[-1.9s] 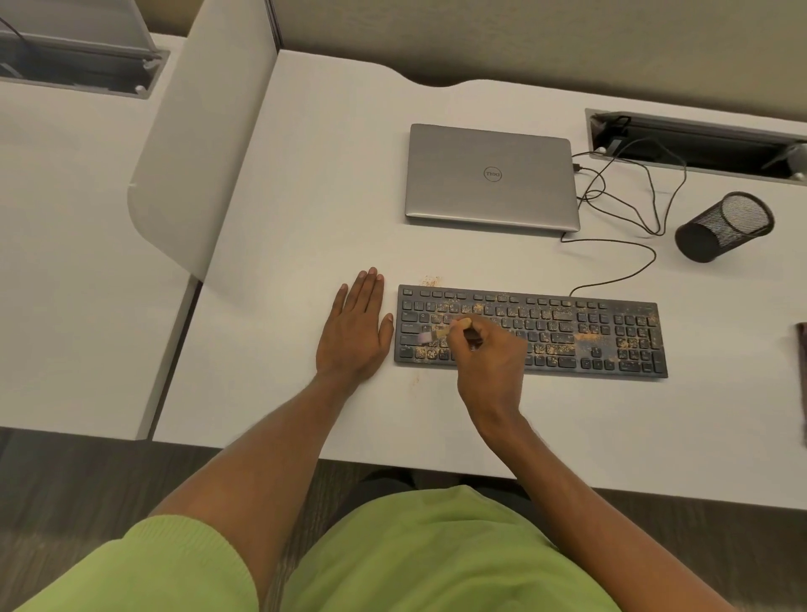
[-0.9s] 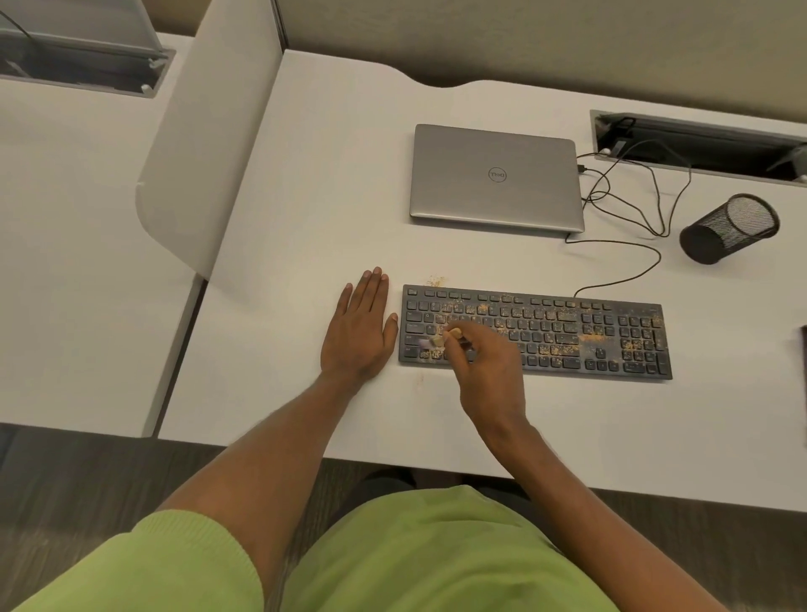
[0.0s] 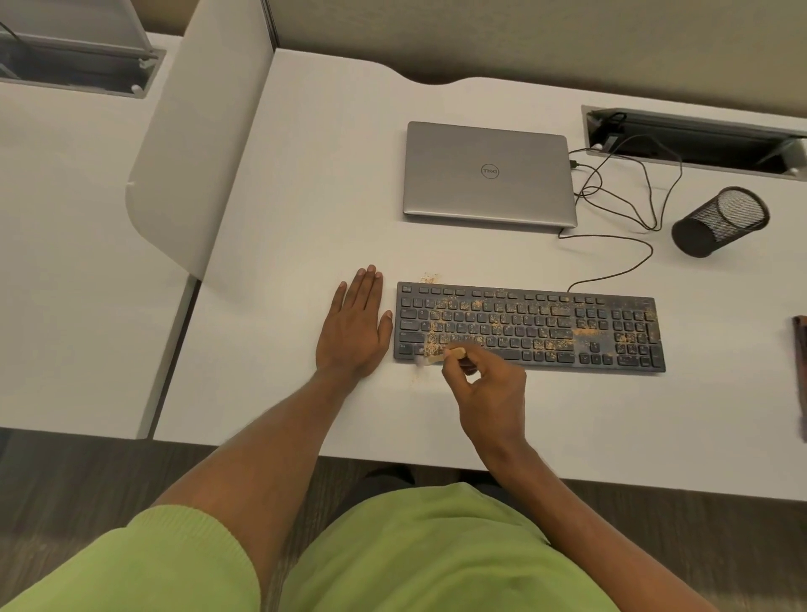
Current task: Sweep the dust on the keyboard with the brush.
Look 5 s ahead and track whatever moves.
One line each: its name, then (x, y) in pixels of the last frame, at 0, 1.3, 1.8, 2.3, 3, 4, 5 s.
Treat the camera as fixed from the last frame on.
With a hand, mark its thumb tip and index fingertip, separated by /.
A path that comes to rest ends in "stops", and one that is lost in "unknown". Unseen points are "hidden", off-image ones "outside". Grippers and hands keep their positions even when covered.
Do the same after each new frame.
small wooden-handled brush: (441, 357) (448, 347) (443, 349) (427, 361) (447, 367) (476, 292) (475, 285)
right hand: (451, 353)/(445, 351) (458, 347)/(453, 344) (455, 350)/(451, 343) (432, 368)/(427, 356) (458, 378)/(452, 364) (490, 289)/(480, 289) (487, 282)/(483, 279)

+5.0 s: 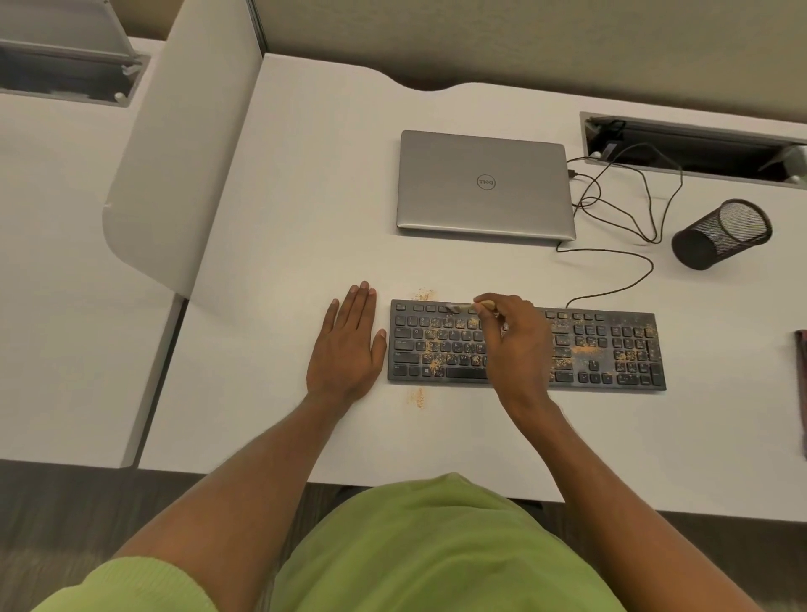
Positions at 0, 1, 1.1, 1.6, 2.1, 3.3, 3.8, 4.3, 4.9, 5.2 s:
small wooden-handled brush: (470, 307) (462, 310) (449, 314) (458, 310) (451, 309) (466, 309) (470, 312) (463, 309) (454, 309) (454, 312)
right hand: (483, 304)/(478, 301) (471, 310)/(462, 309) (456, 312)/(446, 310) (461, 303)/(455, 308) (457, 302)/(451, 311) (481, 297)/(472, 303) (484, 302)/(471, 311) (474, 302)/(463, 307) (464, 304)/(454, 306) (465, 305)/(457, 309)

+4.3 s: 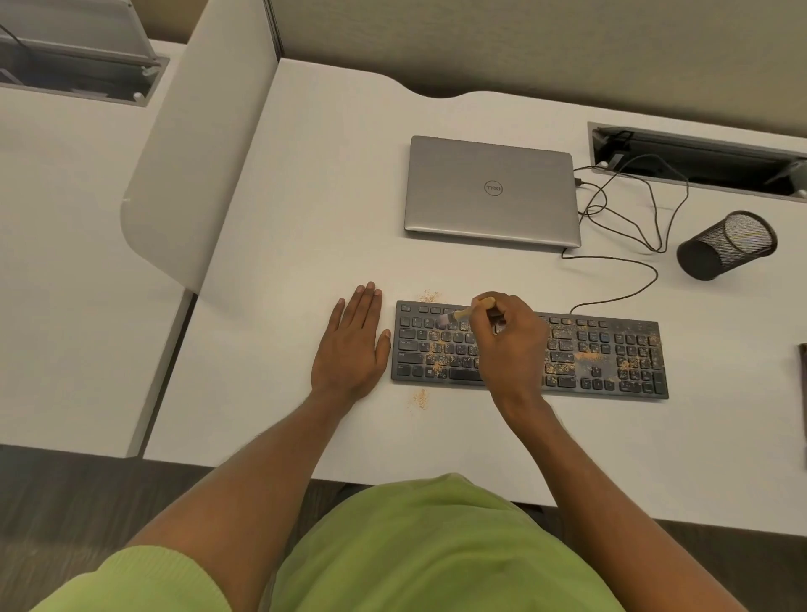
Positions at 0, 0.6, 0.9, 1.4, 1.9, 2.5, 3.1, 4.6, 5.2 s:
small wooden-handled brush: (468, 310) (459, 310) (459, 313) (461, 322) (467, 321) (470, 317) (452, 332) (462, 335) (453, 315)
right hand: (479, 304)/(468, 309) (469, 306)/(459, 308) (470, 307)/(462, 311) (465, 319)/(457, 317) (475, 318)/(465, 317) (474, 313)/(464, 313) (460, 319)/(451, 336) (469, 325)/(462, 338) (459, 313)/(453, 312)

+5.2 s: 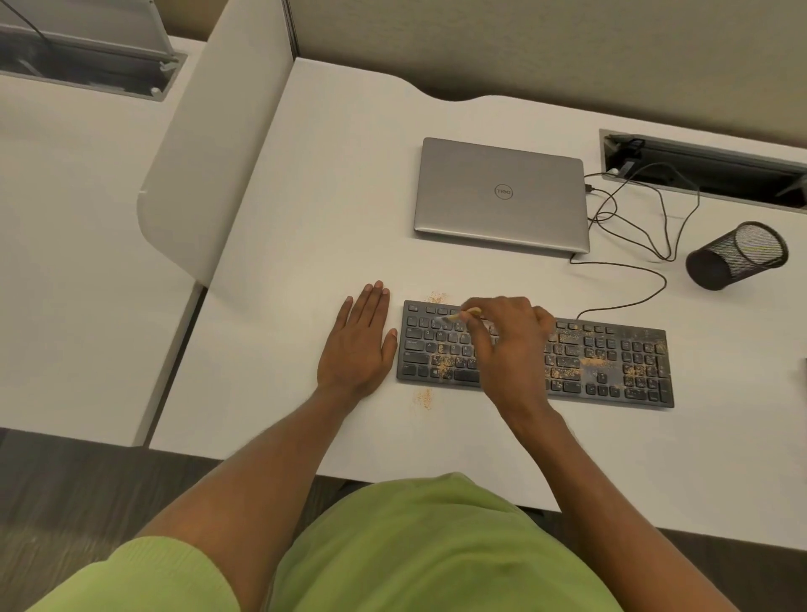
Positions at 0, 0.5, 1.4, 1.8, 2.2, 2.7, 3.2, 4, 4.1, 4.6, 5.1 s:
small wooden-handled brush: (462, 315) (479, 319) (469, 321) (456, 322) (471, 330) (471, 332) (471, 334) (480, 330) (480, 324) (477, 322) (474, 322)
right hand: (467, 315)/(462, 312) (489, 317)/(478, 316) (472, 318)/(464, 317) (462, 322)/(453, 315) (473, 331)/(464, 330) (473, 331)/(464, 329) (482, 331)/(472, 327) (494, 321)/(481, 330) (495, 315)/(483, 323) (486, 315)/(480, 318) (484, 312)/(476, 318)

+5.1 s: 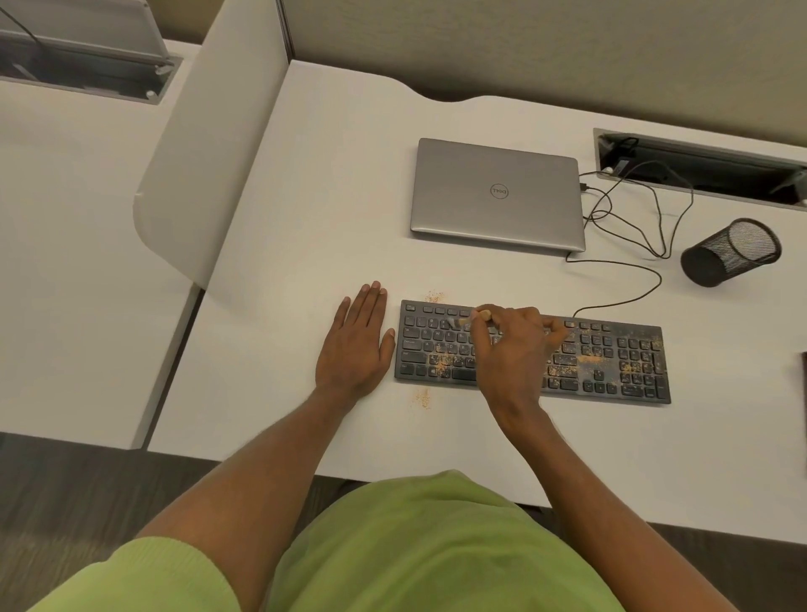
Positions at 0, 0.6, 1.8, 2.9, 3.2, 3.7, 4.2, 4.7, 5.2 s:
small wooden-handled brush: (470, 321) (478, 330) (471, 348) (469, 332) (469, 333) (458, 339) (454, 347) (462, 341) (459, 339)
right hand: (480, 310)/(472, 317) (487, 317)/(478, 325) (482, 336)/(475, 344) (474, 328)/(472, 329) (475, 331)/(469, 331) (466, 339)/(455, 336) (462, 348)/(451, 345) (467, 344)/(455, 343) (466, 346)/(456, 340)

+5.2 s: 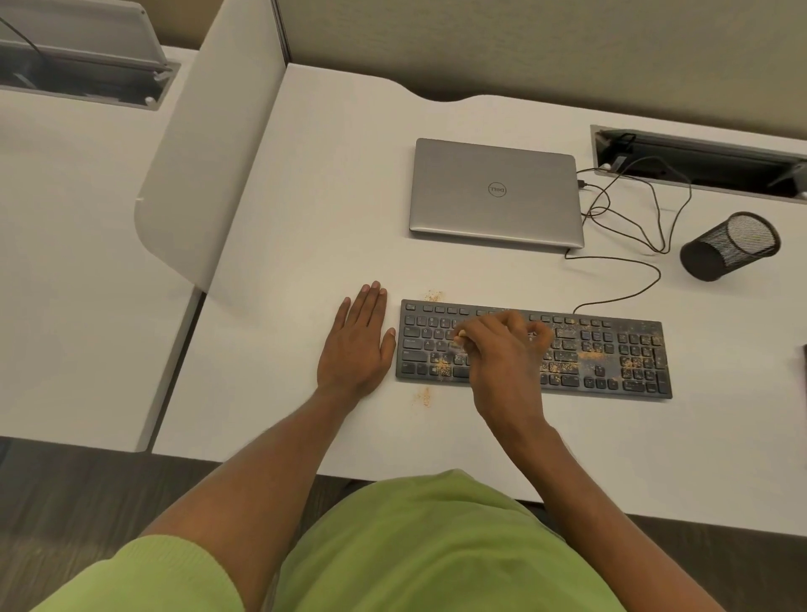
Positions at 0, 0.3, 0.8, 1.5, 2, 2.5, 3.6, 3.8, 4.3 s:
small wooden-handled brush: (459, 337) (452, 340) (445, 356) (450, 348) (452, 353) (461, 351) (465, 342) (459, 356) (459, 357)
right hand: (466, 344)/(456, 338) (455, 343)/(447, 342) (455, 347)/(450, 357) (458, 347)/(455, 345) (456, 353)/(449, 349) (468, 353)/(458, 349) (474, 340)/(470, 337) (466, 353)/(463, 355) (468, 354)/(465, 358)

